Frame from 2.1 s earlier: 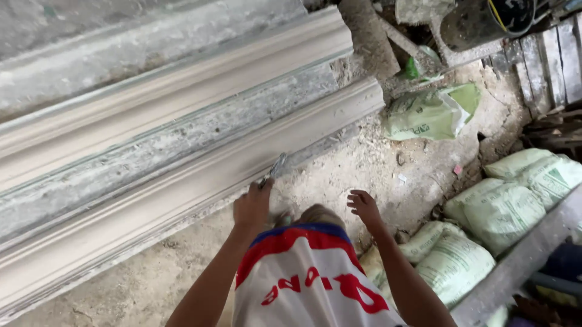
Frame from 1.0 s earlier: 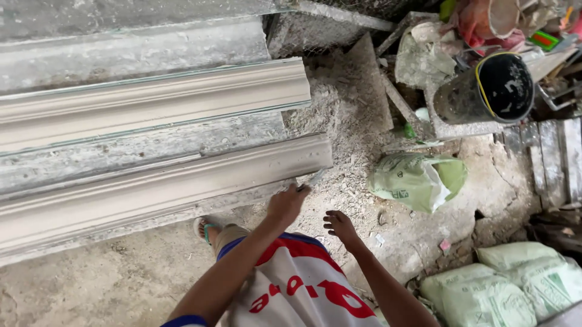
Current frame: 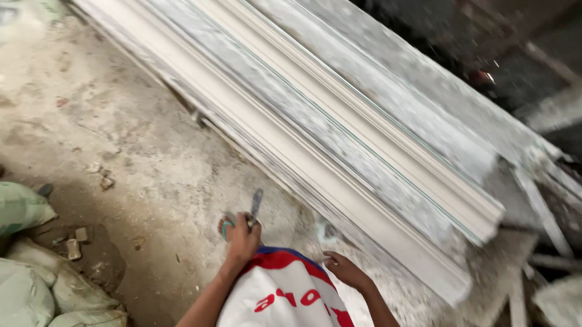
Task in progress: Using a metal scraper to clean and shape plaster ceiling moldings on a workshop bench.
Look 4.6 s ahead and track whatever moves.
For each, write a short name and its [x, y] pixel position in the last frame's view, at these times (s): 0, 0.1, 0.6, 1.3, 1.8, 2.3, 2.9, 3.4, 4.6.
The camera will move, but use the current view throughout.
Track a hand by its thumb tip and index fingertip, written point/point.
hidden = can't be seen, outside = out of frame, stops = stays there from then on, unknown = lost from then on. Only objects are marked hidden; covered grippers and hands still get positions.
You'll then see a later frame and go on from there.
metal scraper: [254, 211] [247, 212] [137, 163] [68, 71] outside outside outside outside outside
left hand: [256, 226]/[249, 218] [248, 222]/[243, 219] [130, 156]/[149, 163] [74, 78]/[97, 90] outside outside outside outside outside
right hand: [325, 261]/[324, 253] [313, 249]/[311, 242] [194, 155]/[195, 153] [57, 65]/[53, 54] outside outside outside outside outside

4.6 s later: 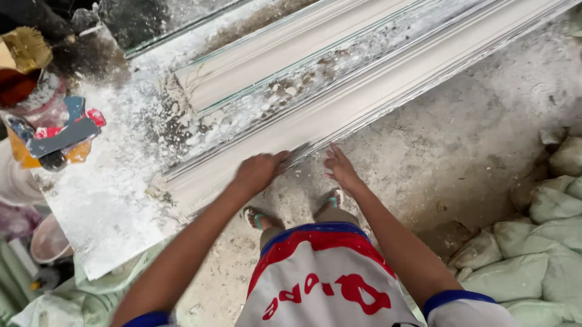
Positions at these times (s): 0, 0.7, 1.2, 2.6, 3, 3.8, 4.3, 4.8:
metal scraper: [291, 156] [372, 116] [365, 116] [422, 80] [469, 54] [474, 63] [581, 7] [541, 28]
left hand: [280, 166]/[286, 153] [360, 123]/[358, 124] [361, 121]/[351, 124] [423, 83]/[408, 87] [465, 56]/[457, 56] [460, 76]/[468, 60] [575, 16]/[569, 18] [546, 31]/[531, 33]
right hand: [325, 164]/[331, 146] [382, 135]/[380, 125] [378, 130]/[383, 124] [481, 79]/[468, 76] [477, 72]/[471, 71] [503, 51]/[515, 44] [509, 66]/[509, 63] [558, 32]/[569, 23]

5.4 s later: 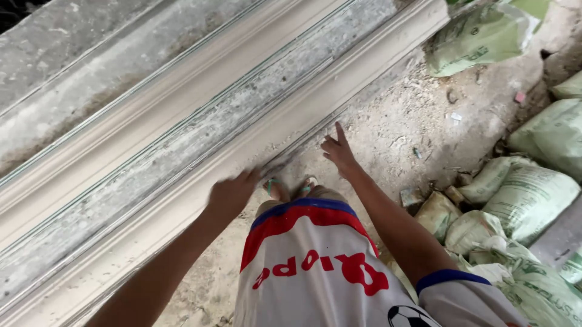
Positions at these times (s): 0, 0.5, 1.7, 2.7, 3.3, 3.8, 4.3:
metal scraper: [266, 170] [313, 147] [316, 151] [460, 59] [353, 158] [311, 249] outside
left hand: [244, 188]/[255, 168] [303, 159]/[304, 151] [319, 160]/[310, 151] [463, 68]/[452, 67] [367, 172]/[352, 162] [318, 253]/[317, 254] outside
right hand: [322, 144]/[337, 125] [328, 145]/[342, 125] [412, 132]/[404, 126] [467, 90]/[451, 88] [403, 122]/[390, 126] [336, 200]/[325, 197] outside/[243, 325]

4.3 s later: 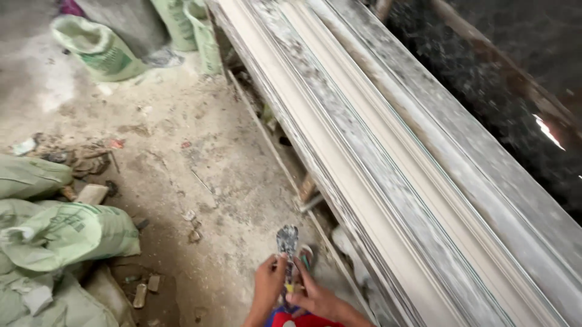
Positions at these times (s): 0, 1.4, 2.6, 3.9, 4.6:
metal scraper: [288, 257] [252, 36] outside outside outside
left hand: [284, 254]/[285, 264] outside outside outside outside
right hand: [292, 292]/[293, 259] [248, 40]/[254, 35] outside outside outside

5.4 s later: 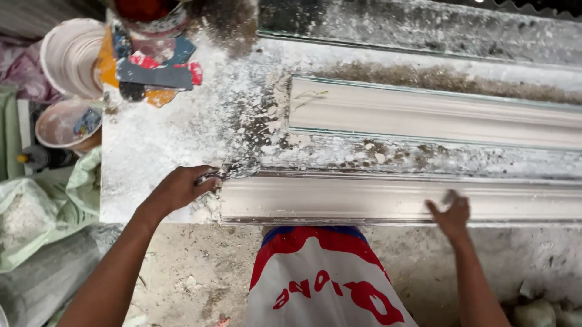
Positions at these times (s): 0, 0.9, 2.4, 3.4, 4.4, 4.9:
metal scraper: [221, 174] [318, 181] [425, 173] [502, 170] [544, 169] [556, 171]
left hand: [219, 184]/[219, 175] [297, 190]/[313, 178] [410, 178]/[426, 165] [498, 173]/[481, 174] [538, 172]/[531, 166] [558, 179]/[536, 172]
right hand: [425, 204]/[449, 194] [429, 199]/[469, 196] [489, 199]/[526, 194] [496, 209]/[525, 203] [567, 212]/[571, 201] [575, 209]/outside

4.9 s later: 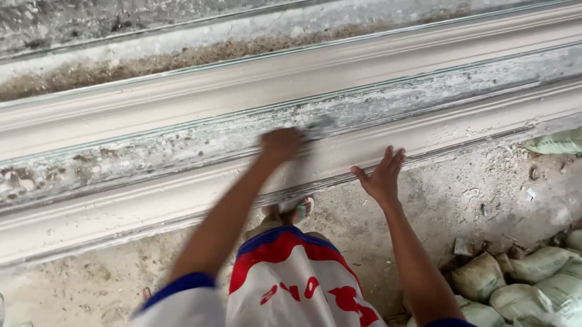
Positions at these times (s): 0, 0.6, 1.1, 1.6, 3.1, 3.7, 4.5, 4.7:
metal scraper: [309, 132] [208, 172] [348, 142] [332, 138] [379, 152] [390, 151] [384, 151] [429, 141]
left hand: [308, 141]/[292, 139] [182, 179]/[209, 164] [339, 150]/[332, 147] [322, 146]/[316, 140] [370, 164]/[363, 151] [382, 164]/[375, 148] [384, 158]/[372, 149] [430, 146]/[416, 139]
right hand: [353, 169]/[394, 146] [354, 169]/[395, 147] [351, 178]/[391, 156] [354, 176]/[392, 154] [451, 162]/[487, 145] [516, 170]/[513, 170] [541, 146]/[573, 131] [540, 148]/[572, 132]

